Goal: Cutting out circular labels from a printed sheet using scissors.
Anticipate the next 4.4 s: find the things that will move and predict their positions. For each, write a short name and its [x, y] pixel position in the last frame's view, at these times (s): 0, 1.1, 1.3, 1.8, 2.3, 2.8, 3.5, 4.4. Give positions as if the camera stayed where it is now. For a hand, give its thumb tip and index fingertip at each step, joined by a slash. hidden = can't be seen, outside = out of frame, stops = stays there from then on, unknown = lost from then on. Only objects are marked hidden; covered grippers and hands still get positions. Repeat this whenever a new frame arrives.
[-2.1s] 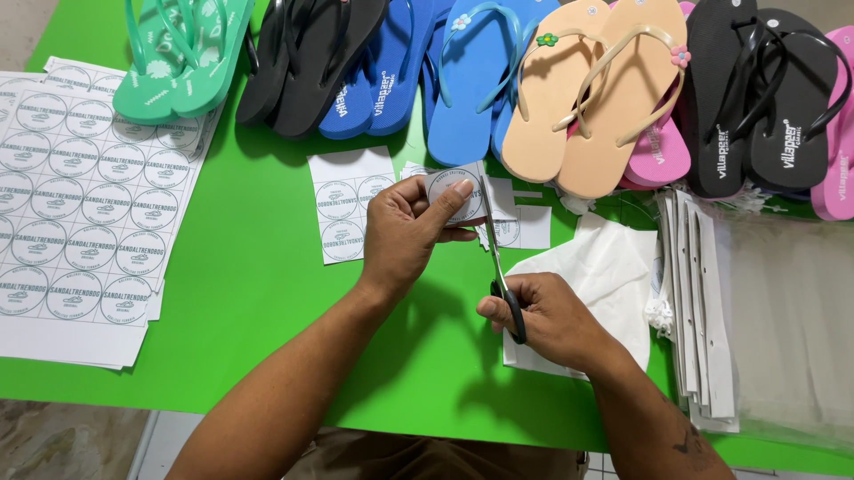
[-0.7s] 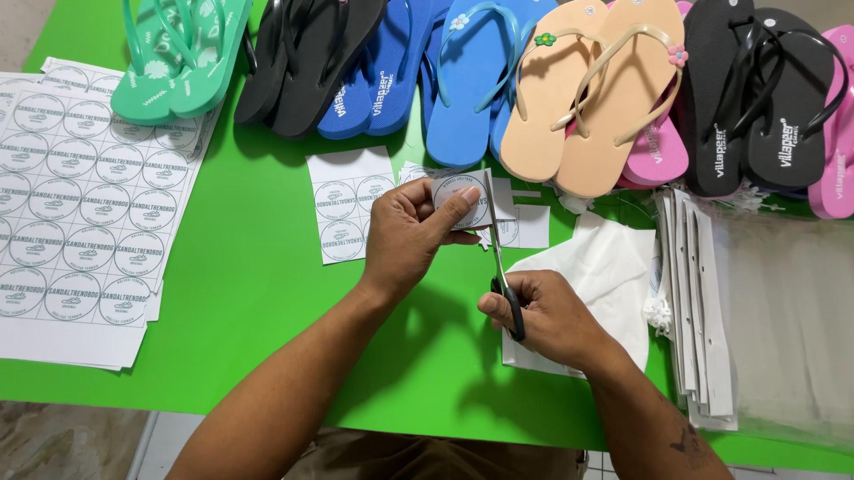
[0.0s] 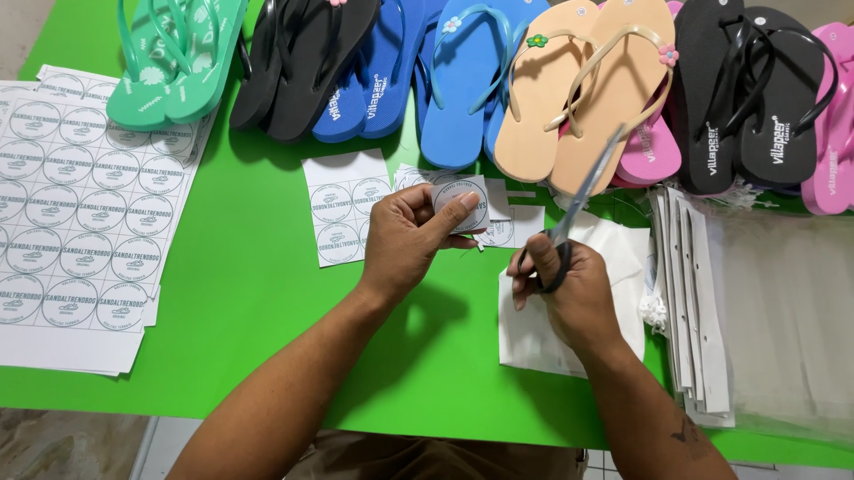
black-handled scissors: [564, 224] [627, 225] [643, 224] [634, 216] [627, 215] [625, 217] [617, 217] [617, 218]
small square paper label: [460, 204] [444, 190] stops
label sheet with blank margin: [347, 207] [347, 207] [347, 207] [347, 207] [347, 207] [344, 207] [344, 208] [326, 259]
left hand: [475, 197]/[465, 210] [447, 203]/[457, 191] [483, 242]/[496, 224] [489, 237]/[467, 197] [497, 246]/[484, 201] [428, 213]/[436, 194] [361, 197]/[293, 175] [356, 266]/[324, 202]
right hand: [534, 232]/[523, 268] [601, 216]/[558, 248] [622, 214]/[571, 238] [610, 210]/[563, 234] [601, 209]/[559, 237] [599, 209]/[558, 236] [592, 212]/[553, 238] [593, 212]/[551, 239]

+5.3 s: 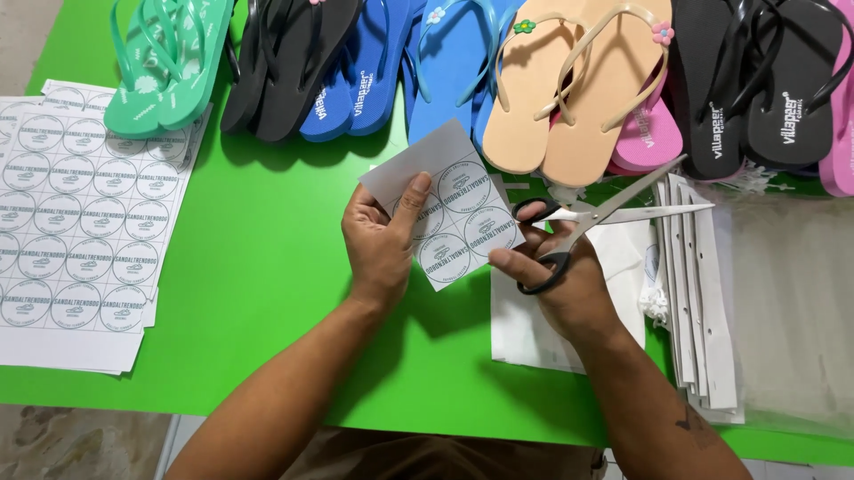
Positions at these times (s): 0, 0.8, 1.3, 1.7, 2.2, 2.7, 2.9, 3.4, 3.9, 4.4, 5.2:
black-handled scissors: [590, 220] [608, 183] [584, 186] [590, 186] [583, 199] [526, 226] [484, 268] [481, 265] stops
label sheet with blank margin: [443, 204] [488, 205] [473, 191] [475, 192] [446, 176] [385, 124] [366, 111] [411, 148] [424, 154] stops
left hand: [432, 174]/[419, 173] [479, 217]/[465, 227] [465, 198]/[451, 210] [473, 202]/[457, 215] [450, 184]/[439, 196] [398, 148]/[393, 162] [377, 138]/[373, 154] [421, 166]/[416, 166] [435, 175]/[428, 172] [438, 178]/[431, 173] [440, 179]/[433, 177]
right hand: [494, 256]/[521, 220] [558, 197]/[591, 192] [531, 215]/[571, 202] [538, 210]/[577, 201] [528, 216]/[555, 203] [499, 263]/[485, 276] [468, 298]/[483, 321] [465, 297]/[483, 323] [465, 291]/[478, 319] stops

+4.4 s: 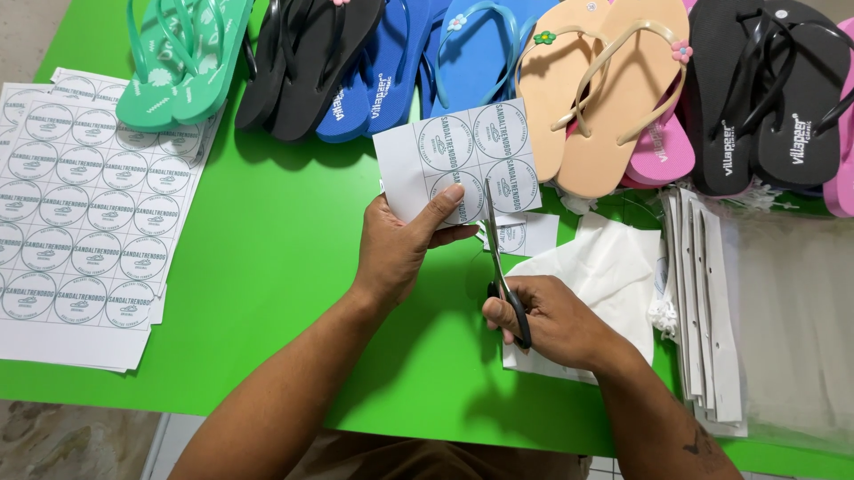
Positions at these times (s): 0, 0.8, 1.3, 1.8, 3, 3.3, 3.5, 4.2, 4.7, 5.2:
label sheet with blank margin: [456, 164] [458, 167] [455, 167] [453, 168] [441, 175] [446, 180] [445, 179] [448, 183] [455, 189] [457, 192]
left hand: [465, 185]/[455, 180] [466, 186]/[456, 183] [464, 187]/[455, 180] [461, 186]/[452, 181] [455, 169]/[437, 168] [457, 176]/[442, 175] [454, 173]/[438, 173] [457, 177]/[443, 183] [463, 188]/[449, 190] [464, 189]/[450, 192]

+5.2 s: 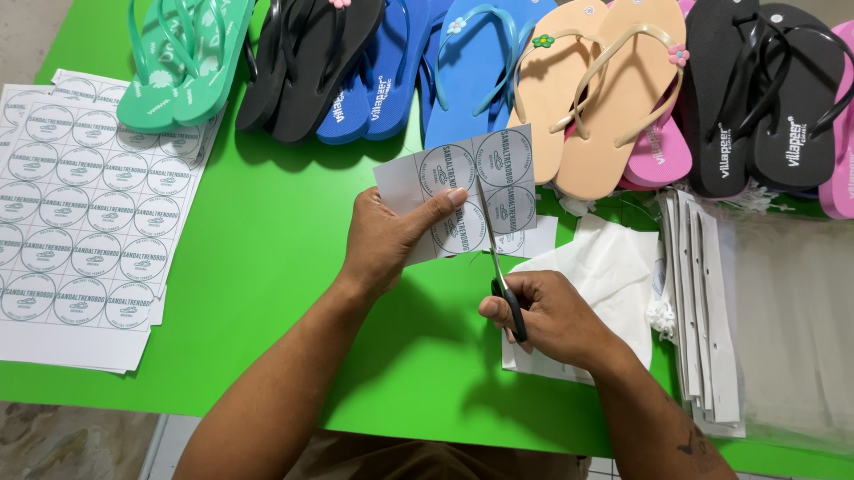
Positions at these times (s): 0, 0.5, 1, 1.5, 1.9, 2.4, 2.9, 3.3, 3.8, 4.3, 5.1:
black-handled scissors: [496, 263] [498, 259] [500, 255] [501, 253] [503, 251] [500, 251] [501, 252] [502, 252] [532, 234] [627, 211] [572, 208]
label sheet with blank margin: [456, 193] [456, 194] [462, 200] [465, 203] [467, 211] [464, 213] [462, 217] [460, 220] [443, 225] [419, 338] [419, 338]
left hand: [464, 190]/[449, 193] [470, 191]/[456, 195] [477, 198]/[462, 202] [481, 203]/[465, 206] [487, 204]/[470, 209] [471, 187]/[457, 199] [473, 195]/[460, 203] [474, 195]/[462, 205] [473, 202]/[457, 200] [463, 246]/[434, 216] [505, 285]/[468, 266]
right hand: [478, 298]/[498, 325] [479, 296]/[500, 325] [482, 294]/[497, 323] [483, 290]/[498, 319] [484, 287]/[497, 319] [482, 288]/[497, 319] [482, 288]/[499, 319] [482, 285]/[497, 316] [507, 257]/[509, 296] [575, 209]/[559, 239] [519, 243]/[541, 240]

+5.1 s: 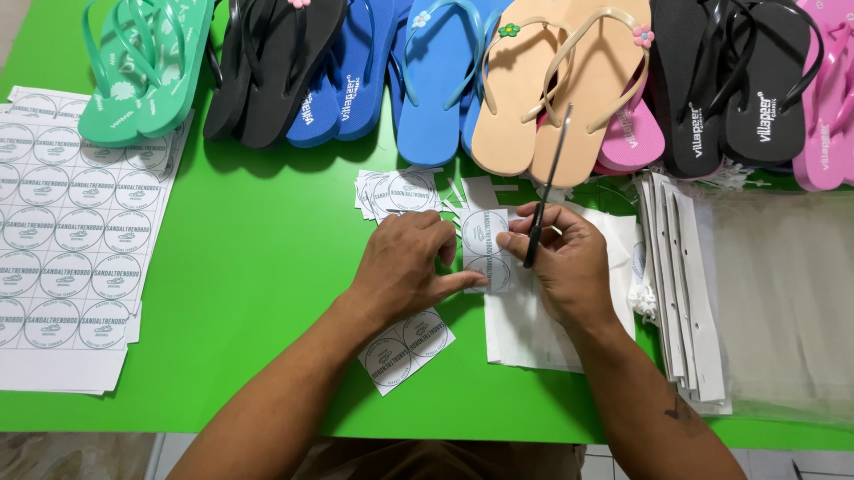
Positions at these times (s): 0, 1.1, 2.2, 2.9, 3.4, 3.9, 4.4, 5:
black-handled scissors: [546, 197] [586, 200] [498, 233] [465, 265] [463, 265] stops
narrow paper label strip: [486, 251] [458, 204] [395, 150] [423, 179] [428, 184] stops
left hand: [483, 279]/[446, 262] [450, 199]/[443, 204] [382, 153]/[379, 173] [410, 180]/[407, 200] [416, 184]/[411, 206] stops
right hand: [496, 236]/[518, 231] [515, 222]/[540, 223] [493, 265]/[470, 290] [456, 301]/[466, 328] [453, 301]/[469, 328] [454, 300]/[468, 326] [453, 299]/[467, 325] [448, 297]/[469, 327]

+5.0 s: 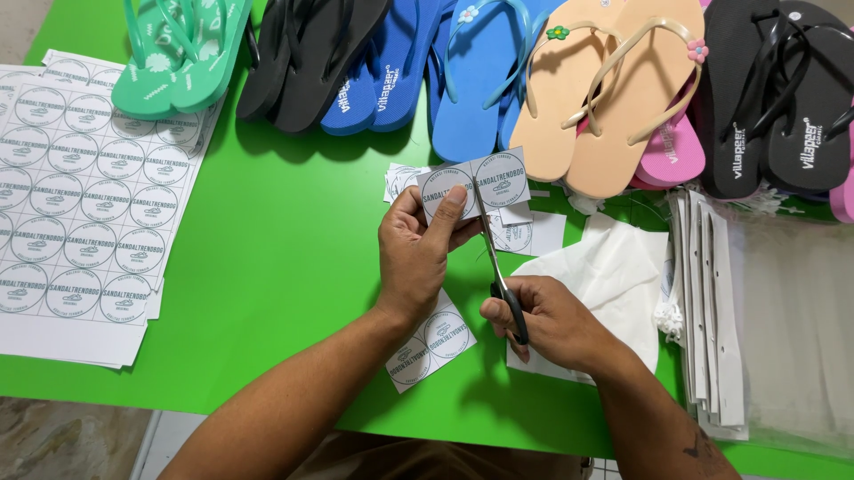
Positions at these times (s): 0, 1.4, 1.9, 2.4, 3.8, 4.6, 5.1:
black-handled scissors: [494, 263] [492, 261] [494, 259] [493, 259] [613, 220] [644, 225] [656, 228]
narrow paper label strip: [472, 187] [472, 193] [475, 195] [475, 196] [440, 217] [471, 251] [463, 243]
square paper label with round logo: hidden hidden hidden hidden [501, 201] [527, 222] [519, 210]
left hand: [463, 183]/[454, 202] [462, 179]/[455, 193] [466, 182]/[459, 195] [465, 181]/[459, 194] [471, 193]/[450, 185] [501, 215]/[494, 221] [494, 203]/[486, 208]
right hand: [479, 300]/[496, 332] [479, 304]/[496, 330] [479, 303]/[498, 329] [479, 301]/[497, 327] [531, 244]/[549, 228] [549, 228]/[578, 220] [569, 216]/[587, 215]

